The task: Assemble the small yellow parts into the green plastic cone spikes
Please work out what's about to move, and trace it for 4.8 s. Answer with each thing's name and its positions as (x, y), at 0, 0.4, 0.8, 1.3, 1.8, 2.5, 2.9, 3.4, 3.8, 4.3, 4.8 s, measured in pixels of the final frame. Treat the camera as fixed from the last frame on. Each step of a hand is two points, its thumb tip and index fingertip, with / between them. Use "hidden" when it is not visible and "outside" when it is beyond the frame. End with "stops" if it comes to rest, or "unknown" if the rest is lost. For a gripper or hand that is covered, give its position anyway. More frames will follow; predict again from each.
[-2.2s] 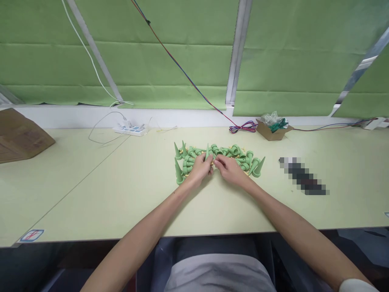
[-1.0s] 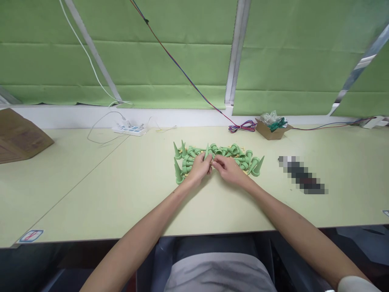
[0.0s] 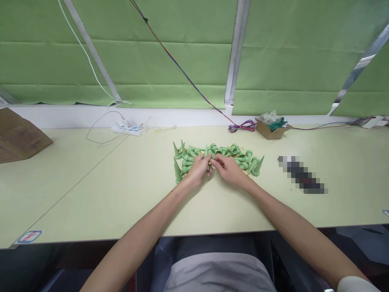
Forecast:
green plastic cone spike: (206, 153) (207, 153) (207, 153) (208, 152) (208, 152) (210, 151) (211, 153) (212, 158) (213, 160) (216, 159) (218, 156)
left hand: (213, 154)/(211, 160) (216, 154)/(213, 160) (216, 154)/(213, 161) (216, 153)/(213, 161) (215, 152)/(211, 161) (216, 152)/(213, 161) (218, 153)/(215, 162) (218, 157)/(213, 165) (218, 160)/(219, 165) (220, 163)/(220, 166) (221, 161)/(219, 158)
right hand: (212, 161)/(216, 168) (213, 160)/(213, 169) (213, 158)/(215, 170) (213, 158)/(215, 170) (214, 157)/(216, 170) (215, 155)/(221, 167) (217, 154)/(221, 164) (215, 156)/(222, 165) (216, 156)/(222, 163) (218, 156)/(223, 161) (222, 151)/(226, 157)

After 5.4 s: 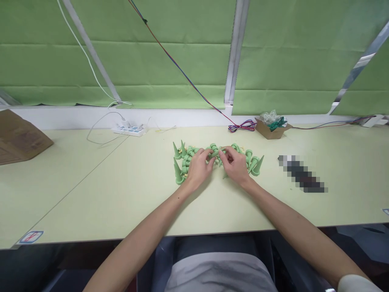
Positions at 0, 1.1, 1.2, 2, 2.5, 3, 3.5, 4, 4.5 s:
green plastic cone spike: (215, 153) (207, 153) (207, 153) (204, 152) stops
left hand: (214, 158)/(215, 154) (196, 157)/(197, 157) (196, 157)/(198, 158) (202, 163)/(205, 159) (201, 169)/(206, 165) (202, 170)/(207, 167) (202, 170)/(206, 166) (201, 168)/(207, 167) (204, 159)/(209, 160)
right hand: (220, 152)/(220, 155) (220, 152)/(225, 163) (220, 152)/(224, 164) (218, 153)/(223, 165) stops

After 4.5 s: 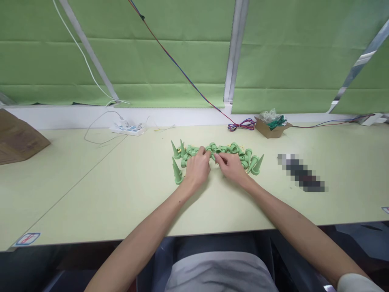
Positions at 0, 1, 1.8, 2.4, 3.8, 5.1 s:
left hand: (203, 159)/(209, 159) (216, 156)/(219, 158) (209, 159)/(211, 162) (206, 164)/(208, 165) (203, 167)/(206, 167) (205, 147)/(205, 163)
right hand: (215, 155)/(221, 166) (217, 167)/(217, 169) (215, 166)/(220, 168) stops

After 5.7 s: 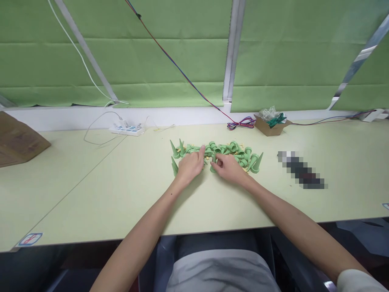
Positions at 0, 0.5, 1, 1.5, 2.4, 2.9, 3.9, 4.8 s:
small yellow part: hidden (205, 161) (206, 155) (206, 148) (216, 150) stops
left hand: (206, 150)/(201, 167) (203, 167)/(202, 170) (203, 163)/(205, 169) (207, 148)/(208, 153) (216, 153)/(216, 153) (216, 155)/(218, 150) (215, 151)/(219, 151) (216, 149)/(212, 160)
right hand: (213, 163)/(219, 167) (213, 163)/(220, 166) (213, 163)/(220, 166) (213, 164)/(219, 167) (217, 150)/(216, 155) (217, 151)/(216, 156) (220, 148)/(222, 158) (219, 150)/(219, 155)

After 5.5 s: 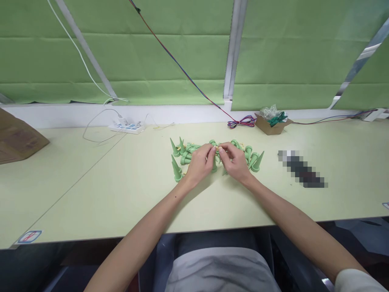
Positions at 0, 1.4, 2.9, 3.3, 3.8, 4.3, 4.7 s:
green plastic cone spike: (215, 164) (215, 164) (215, 160) (215, 160) (215, 158) (213, 155) (211, 152)
left hand: (216, 148)/(212, 159) (216, 148)/(211, 148) (218, 164)/(215, 167) (218, 163)/(213, 168) (217, 162)/(214, 166) (217, 159)/(213, 163) (218, 158)/(214, 161)

